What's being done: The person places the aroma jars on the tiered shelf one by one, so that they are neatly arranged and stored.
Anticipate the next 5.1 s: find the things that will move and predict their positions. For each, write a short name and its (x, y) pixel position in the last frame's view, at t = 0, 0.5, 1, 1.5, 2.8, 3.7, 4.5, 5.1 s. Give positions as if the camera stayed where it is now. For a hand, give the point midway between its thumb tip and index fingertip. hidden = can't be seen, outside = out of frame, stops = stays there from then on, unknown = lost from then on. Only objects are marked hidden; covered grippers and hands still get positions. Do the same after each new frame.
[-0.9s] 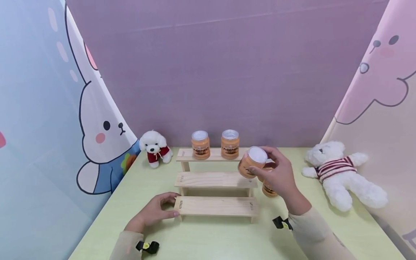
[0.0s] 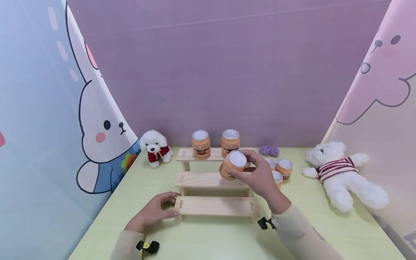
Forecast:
orange aroma jar: (233, 165) (223, 169) (216, 171) (213, 172) (201, 171) stops
right hand: (233, 163) (222, 166) (215, 167) (211, 167) (201, 170) (200, 170) (207, 168) (223, 171)

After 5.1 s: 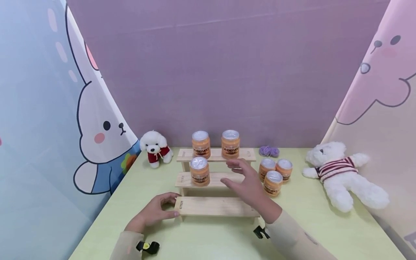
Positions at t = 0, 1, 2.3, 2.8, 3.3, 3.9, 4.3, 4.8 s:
right hand: (223, 171) (265, 173) (279, 174) (275, 177) (273, 181) (272, 180) stops

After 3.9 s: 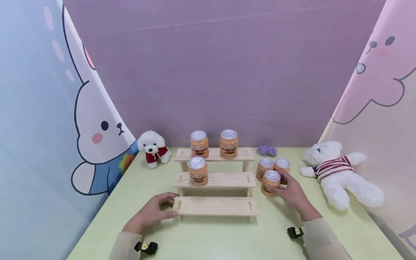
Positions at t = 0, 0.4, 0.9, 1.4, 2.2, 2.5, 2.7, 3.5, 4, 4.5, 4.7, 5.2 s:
orange aroma jar: (270, 183) (271, 183) (270, 182) (271, 179) (272, 175) (273, 173) (273, 172) (265, 167) (262, 166) (255, 165) (253, 165) (244, 169)
right hand: (270, 179) (270, 178) (270, 176) (271, 175) (273, 172) (274, 170) (274, 168) (266, 164) (262, 162) (256, 162) (254, 163) (244, 165)

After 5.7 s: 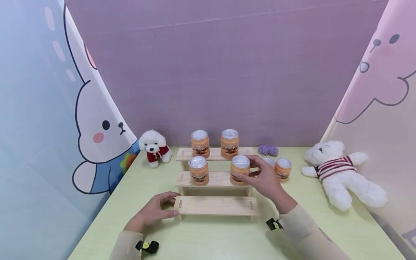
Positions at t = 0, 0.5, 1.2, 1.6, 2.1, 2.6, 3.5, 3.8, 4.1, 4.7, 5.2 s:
orange aroma jar: (240, 170) (237, 170) (231, 171) stops
right hand: (239, 167) (237, 168) (232, 170) (232, 169) (233, 169) (241, 168) (270, 161) (280, 160) (285, 160) (286, 164) (283, 164)

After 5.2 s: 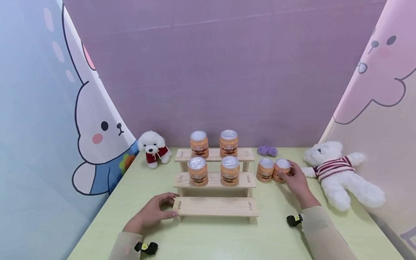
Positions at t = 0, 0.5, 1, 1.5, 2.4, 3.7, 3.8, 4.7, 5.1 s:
orange aroma jar: (281, 171) (282, 171) (284, 167) (285, 164) (276, 169) (237, 194) (233, 195) (208, 200) (204, 201)
right hand: (282, 165) (282, 165) (287, 163) (288, 160) (278, 165) (236, 190) (232, 192) (205, 199) (202, 200)

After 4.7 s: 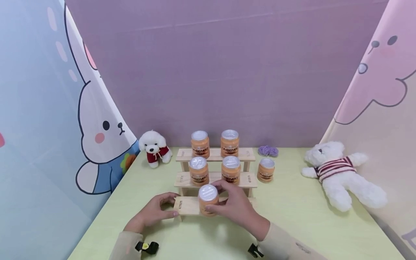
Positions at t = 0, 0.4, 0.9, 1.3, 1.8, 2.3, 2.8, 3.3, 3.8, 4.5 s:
orange aroma jar: (209, 200) (205, 201) (204, 200) (202, 200) stops
right hand: (206, 199) (203, 199) (203, 199) (202, 200) (201, 199) (200, 199) (202, 199) (215, 196) (248, 178) (283, 159)

